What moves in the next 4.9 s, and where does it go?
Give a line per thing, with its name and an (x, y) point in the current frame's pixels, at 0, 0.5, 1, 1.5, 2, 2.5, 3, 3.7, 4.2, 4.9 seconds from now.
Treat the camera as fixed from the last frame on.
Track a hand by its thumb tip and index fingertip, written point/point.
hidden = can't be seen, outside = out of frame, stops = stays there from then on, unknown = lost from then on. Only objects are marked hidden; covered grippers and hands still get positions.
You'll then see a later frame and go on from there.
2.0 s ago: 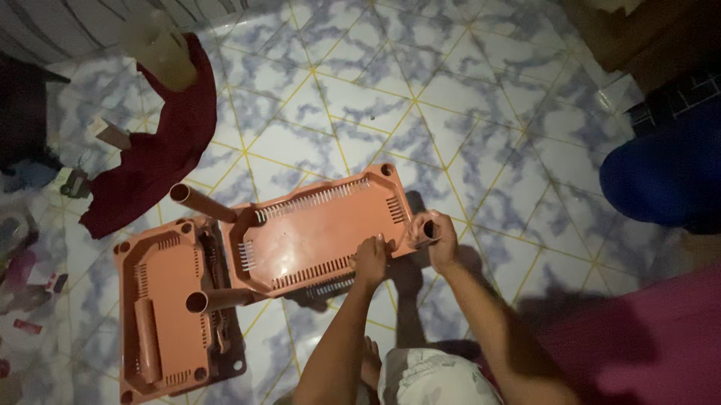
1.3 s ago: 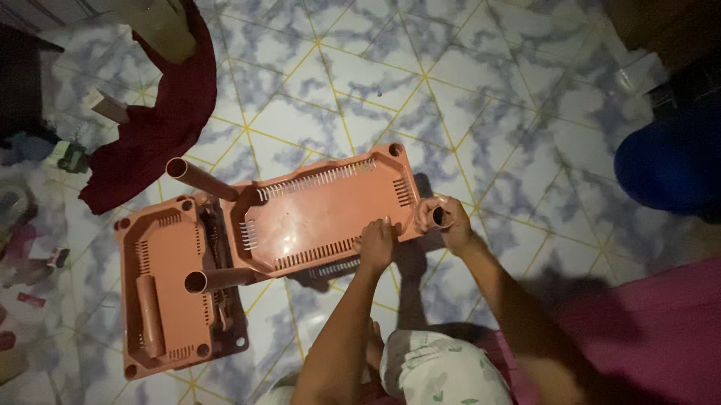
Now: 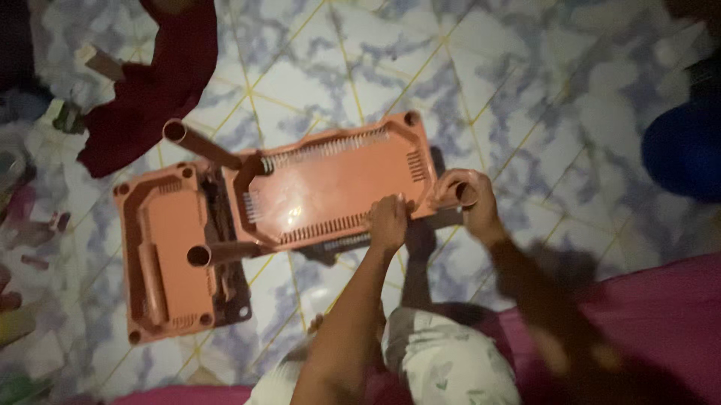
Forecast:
salmon plastic tube: (453, 197) (449, 201) (444, 201) (452, 203) (458, 202) (455, 203) (483, 193) (447, 215) stops
salmon plastic tube: (152, 281) (152, 281) (152, 281) (152, 281) (152, 281) (152, 281) (152, 281) (143, 282) (135, 264) (208, 100)
left hand: (402, 198)/(404, 211) (400, 199)/(402, 211) (400, 199)/(403, 213) (401, 198)/(407, 212) (405, 202)/(410, 215) (404, 201)/(407, 214) (385, 227)/(382, 237) (166, 291)/(151, 296) (161, 275)/(155, 281) (211, 144)/(231, 151)
right hand: (478, 172)/(447, 198) (473, 181)/(445, 195) (463, 173)/(445, 204) (470, 179)/(446, 196) (476, 189)/(451, 196) (474, 186)/(449, 200) (496, 174)/(497, 180) (290, 235)/(287, 196) (269, 201)/(277, 189) (299, 93)/(290, 88)

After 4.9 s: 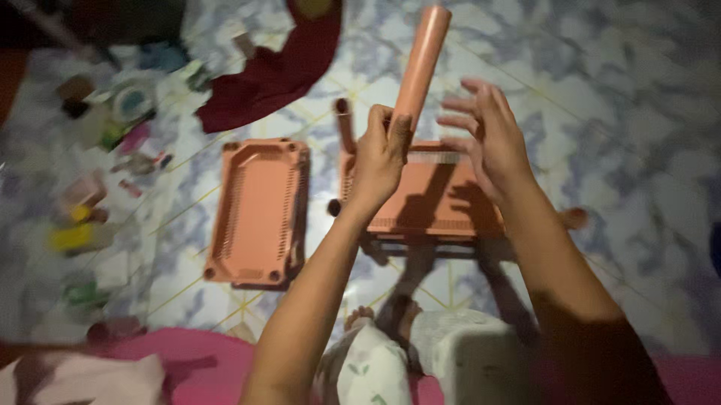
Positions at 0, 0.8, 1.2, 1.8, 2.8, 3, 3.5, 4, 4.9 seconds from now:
salmon plastic tube: (417, 79) (579, 126) (562, 126) (547, 129) (542, 139) (544, 138) (548, 138) (544, 142) (537, 138)
left hand: (404, 115)/(399, 128) (485, 191)/(477, 205) (476, 158)/(457, 143) (474, 162)/(453, 152) (462, 165)/(457, 154) (466, 159)/(455, 152) (464, 158)/(455, 151) (464, 159)/(457, 152) (466, 154)/(457, 149)
right hand: (489, 91)/(462, 87) (650, 86)/(588, 105) (607, 93)/(569, 113) (579, 102)/(547, 119) (568, 121)/(542, 135) (572, 121)/(543, 134) (572, 108)/(556, 121) (568, 107)/(556, 125) (566, 98)/(551, 122)

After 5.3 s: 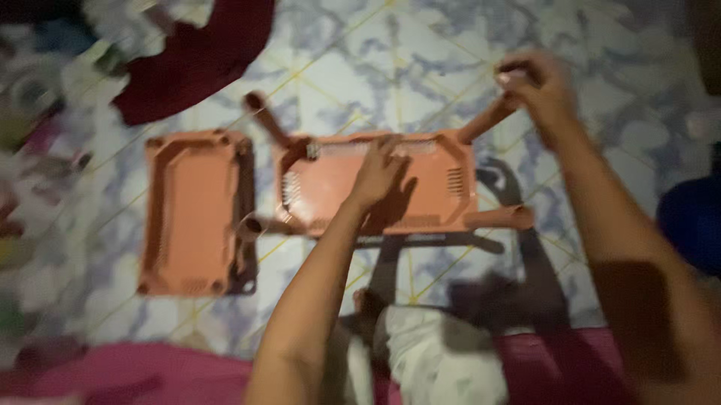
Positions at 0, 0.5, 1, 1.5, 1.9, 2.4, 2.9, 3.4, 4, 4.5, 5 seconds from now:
salmon plastic tube: (490, 116) (477, 128) (477, 128) (477, 128) (477, 128) (477, 128) (477, 128) hidden hidden hidden hidden
salmon slotted plastic tray: (191, 214) (191, 214) (211, 214) (199, 209) (160, 199) (167, 141) (287, 82) (370, 109) (379, 131) (378, 138) (380, 143)
left hand: (404, 157)/(401, 134) (250, 263)/(258, 244) (206, 279)/(195, 308) (185, 268)/(188, 285) (137, 264)/(129, 286) (116, 251)/(132, 258) (117, 200)/(137, 183) (218, 165)/(228, 180) (216, 146)/(220, 179) (189, 141)/(219, 183) (196, 145)/(232, 163)
right hand: (504, 81)/(506, 72) (340, 192)/(333, 159) (245, 166)/(242, 150) (222, 159)/(225, 161) (220, 155)/(221, 168) (300, 141)/(290, 152) (518, 69)/(502, 55) (562, 124)/(533, 137) (550, 152)/(539, 176) (536, 156)/(529, 174) (532, 158)/(527, 182)

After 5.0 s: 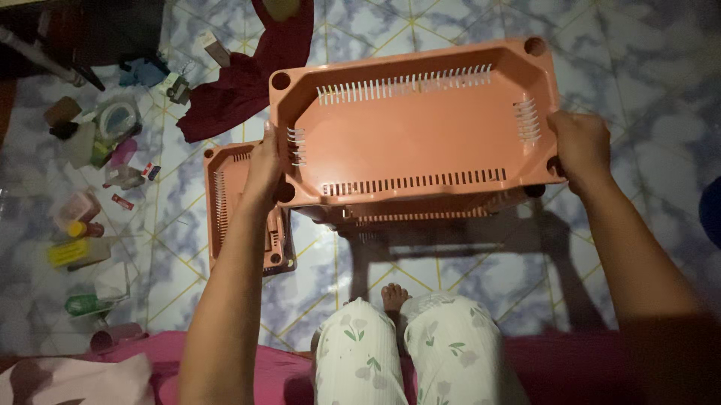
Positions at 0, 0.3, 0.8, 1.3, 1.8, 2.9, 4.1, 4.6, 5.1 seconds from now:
salmon slotted plastic tray: (415, 126) (416, 129) (412, 127) (414, 130) (415, 128) (409, 134) (419, 142) (420, 147) (414, 145)
left hand: (268, 123)/(292, 145) (269, 121)/(292, 151) (268, 122)/(286, 155) (271, 123)/(290, 151) (274, 126)/(290, 156) (282, 120)/(293, 151) (300, 74)/(292, 97) (303, 82)/(291, 104) (304, 84)/(307, 96)
right hand: (554, 113)/(552, 137) (555, 118)/(555, 142) (553, 117)/(551, 137) (551, 123)/(553, 145) (553, 123)/(554, 143) (538, 134)/(535, 157) (538, 60)/(526, 88) (527, 64)/(526, 80) (521, 61)/(515, 65)

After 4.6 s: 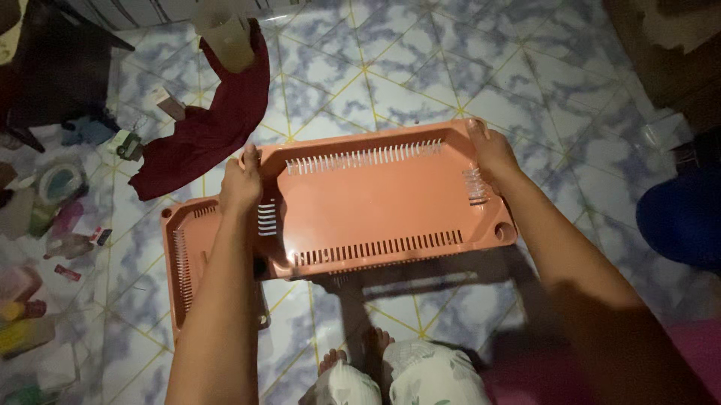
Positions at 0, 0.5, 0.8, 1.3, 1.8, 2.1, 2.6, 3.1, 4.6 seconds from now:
salmon slotted plastic tray: (379, 200) (372, 199) (375, 206) (367, 219) (367, 219) (365, 218) (365, 216) (372, 223) (377, 221)
left hand: (252, 143)/(242, 162) (254, 144)/(258, 153) (258, 152)/(262, 158) (246, 170)/(252, 179) (248, 168)/(238, 176) (246, 167)/(247, 175) (235, 168)/(233, 179) (228, 175)/(239, 181) (238, 189)/(238, 196)
right hand: (472, 120)/(473, 132) (466, 118)/(461, 119) (468, 131)/(466, 131) (454, 133)/(456, 135) (465, 134)/(461, 141) (465, 134)/(462, 142) (466, 130)/(461, 140) (471, 134)/(466, 143) (479, 182)/(494, 203)

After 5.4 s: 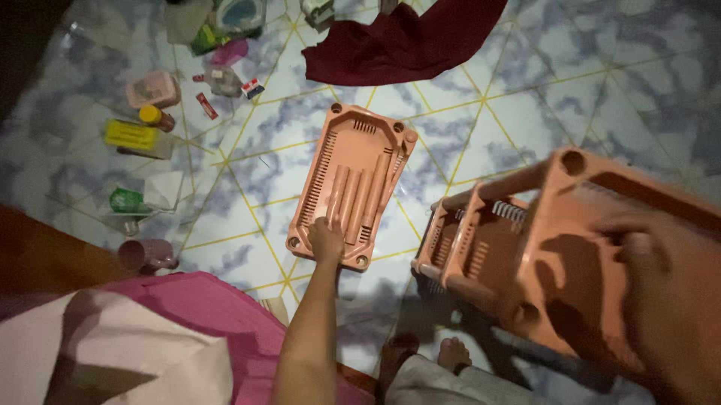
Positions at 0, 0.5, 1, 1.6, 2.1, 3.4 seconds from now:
salmon plastic tube: (336, 197) (337, 206) (334, 185) (466, 136) (684, 245) (712, 221)
left hand: (337, 220)/(327, 220) (341, 223)/(325, 227) (335, 205)/(329, 214) (432, 199)/(417, 194) (583, 253)/(551, 222) (510, 214)/(490, 215)
right hand: (632, 229)/(609, 228) (626, 188)/(613, 187) (601, 192)/(599, 189) (602, 238)/(581, 222) outside/(685, 197) outside/(650, 167)

